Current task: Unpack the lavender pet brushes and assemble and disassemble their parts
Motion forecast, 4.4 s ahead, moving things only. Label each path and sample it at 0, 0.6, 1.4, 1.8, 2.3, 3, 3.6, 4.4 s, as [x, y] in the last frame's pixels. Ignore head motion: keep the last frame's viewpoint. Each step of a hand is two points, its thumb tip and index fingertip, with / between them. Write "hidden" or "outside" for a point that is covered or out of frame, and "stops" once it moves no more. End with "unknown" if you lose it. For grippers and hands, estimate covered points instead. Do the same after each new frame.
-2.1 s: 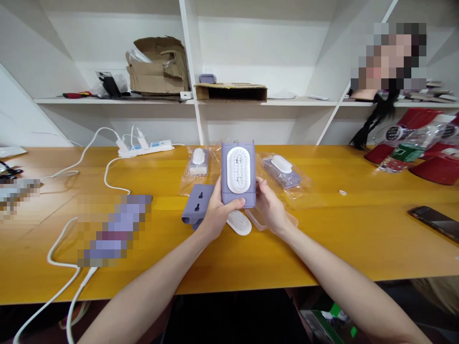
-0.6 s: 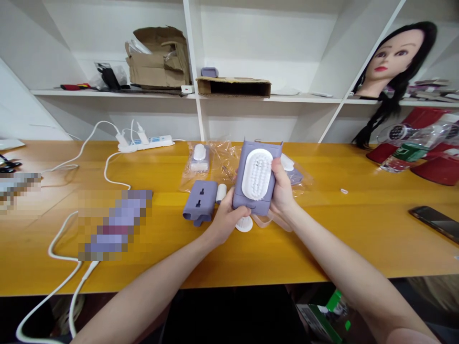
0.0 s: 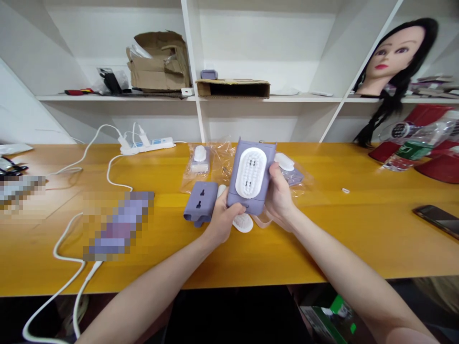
lavender pet brush with white oval bristle pad: [251, 177] [239, 171] [261, 184] [262, 186] [263, 186] [253, 182] [236, 173] [239, 171]
left hand: [243, 206]/[240, 196] [233, 199]/[232, 189] [256, 215]/[256, 196] [261, 219]/[259, 207] [263, 220]/[260, 206] [258, 211]/[249, 185] [235, 191]/[234, 176] [230, 182]/[232, 180]
right hand: [273, 160]/[247, 163] [240, 199]/[242, 184] [283, 155]/[253, 156] [283, 157]/[253, 158] [285, 156]/[250, 157] [272, 160]/[252, 164] [240, 201]/[239, 183] [236, 206]/[243, 198]

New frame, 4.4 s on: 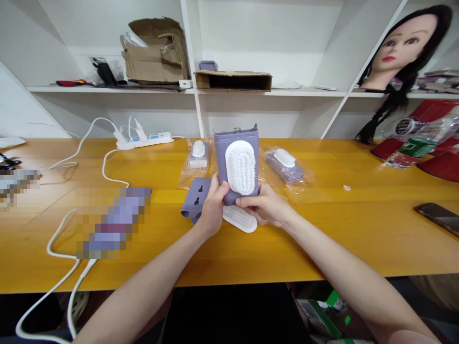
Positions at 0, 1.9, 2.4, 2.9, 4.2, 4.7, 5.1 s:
lavender pet brush with white oval bristle pad: [238, 166] [226, 182] [225, 181] [219, 185] [211, 178] [213, 178] [218, 181]
left hand: [229, 178]/[231, 175] [201, 178]/[240, 178] [196, 179]/[223, 168] [198, 173]/[228, 168] unknown
right hand: [235, 203]/[243, 195] [227, 222]/[233, 213] [227, 223]/[236, 218] [226, 230]/[228, 216] [226, 213]/[237, 185] [226, 211]/[235, 195] [250, 196]/[248, 196]

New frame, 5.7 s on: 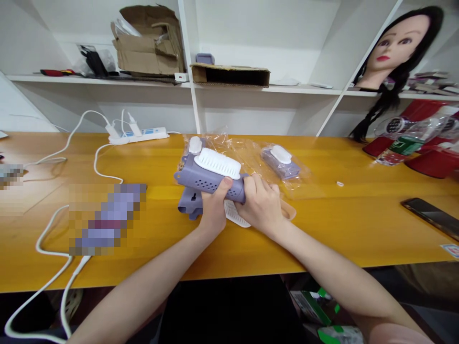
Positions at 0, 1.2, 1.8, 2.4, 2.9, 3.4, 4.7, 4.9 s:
lavender pet brush with white oval bristle pad: [213, 176] [214, 169] [212, 170] [216, 160] [232, 158] [231, 160] [265, 181] [265, 183]
left hand: [230, 174]/[217, 163] [240, 178]/[222, 166] [227, 170]/[223, 167] [236, 175]/[226, 166] [230, 168]/[228, 159] [241, 186]/[230, 165] [264, 215]/[258, 196] [267, 219]/[260, 199]
right hand: [242, 191]/[244, 189] [236, 192]/[240, 186] [235, 195]/[238, 190] [234, 196]/[235, 181] [240, 184]/[242, 175] [242, 191]/[241, 178] [300, 149]/[254, 152] [301, 150]/[252, 152]

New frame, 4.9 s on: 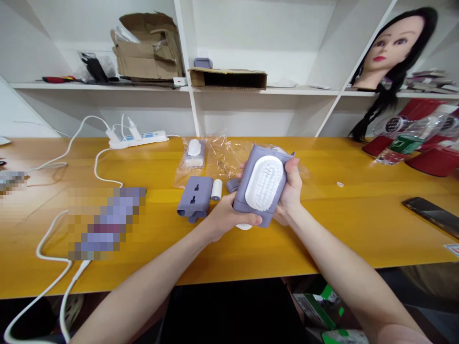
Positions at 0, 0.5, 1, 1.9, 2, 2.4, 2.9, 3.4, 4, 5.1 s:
left hand: [265, 221]/[258, 201] [265, 227]/[256, 207] [264, 220]/[261, 211] [253, 215]/[251, 198] [252, 215]/[251, 199] [245, 212]/[243, 200] [246, 215]/[247, 203] [266, 217]/[244, 182] [263, 215]/[244, 184] [264, 222]/[257, 202]
right hand: [297, 152]/[249, 154] [295, 143]/[245, 149] [290, 147]/[246, 156] [295, 144]/[249, 147] [296, 144]/[248, 148] [293, 146]/[247, 147] [289, 151]/[252, 151] [288, 156]/[266, 157] [283, 154]/[263, 158] [301, 156]/[253, 154]

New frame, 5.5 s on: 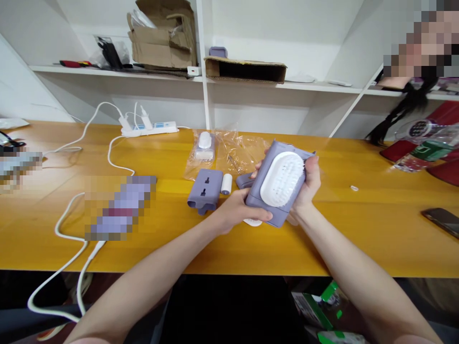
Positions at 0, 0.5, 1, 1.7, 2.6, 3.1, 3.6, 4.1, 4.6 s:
lavender pet brush with white oval bristle pad: [280, 183] [278, 180] [246, 159] [271, 169] [278, 174] [282, 173] [284, 178] [286, 177] [280, 176]
left hand: [276, 218]/[270, 203] [276, 217]/[268, 200] [254, 186]/[243, 175] [244, 185]/[241, 173] [273, 208]/[253, 170] [272, 211]/[249, 162] [254, 203]/[261, 181] [252, 202]/[261, 179] [253, 195]/[258, 177]
right hand: [316, 152]/[267, 152] [319, 152]/[269, 151] [271, 164]/[266, 152] [273, 163]/[282, 160] [290, 178]/[279, 152] [296, 177]/[283, 152] [311, 180]/[280, 155] [313, 180]/[278, 152] [302, 167]/[281, 154]

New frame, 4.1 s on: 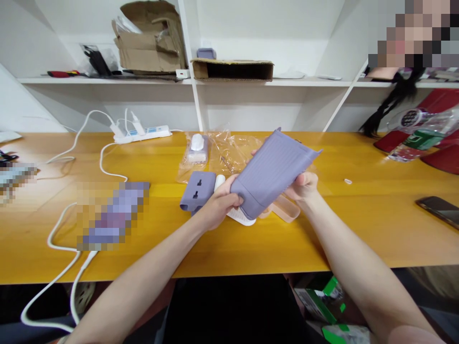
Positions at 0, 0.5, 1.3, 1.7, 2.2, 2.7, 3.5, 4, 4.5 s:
lavender pet brush with white oval bristle pad: [274, 175] [269, 173] [239, 160] [240, 160] [240, 159] [237, 159] [229, 159] [217, 149] [242, 161]
left hand: [242, 201]/[251, 178] [243, 195]/[249, 176] [234, 179]/[233, 169] [237, 190]/[233, 169] [237, 189]/[232, 170] [237, 191]/[231, 172] [231, 172]/[228, 169] [220, 166]/[225, 165] [237, 179]/[239, 173]
right hand: [297, 176]/[265, 150] [286, 164]/[268, 151] [246, 182]/[243, 160] [243, 190]/[245, 149] [242, 191]/[243, 156] [241, 190]/[242, 178] [250, 168]/[252, 179] [258, 174]/[262, 175] [250, 168]/[249, 171]

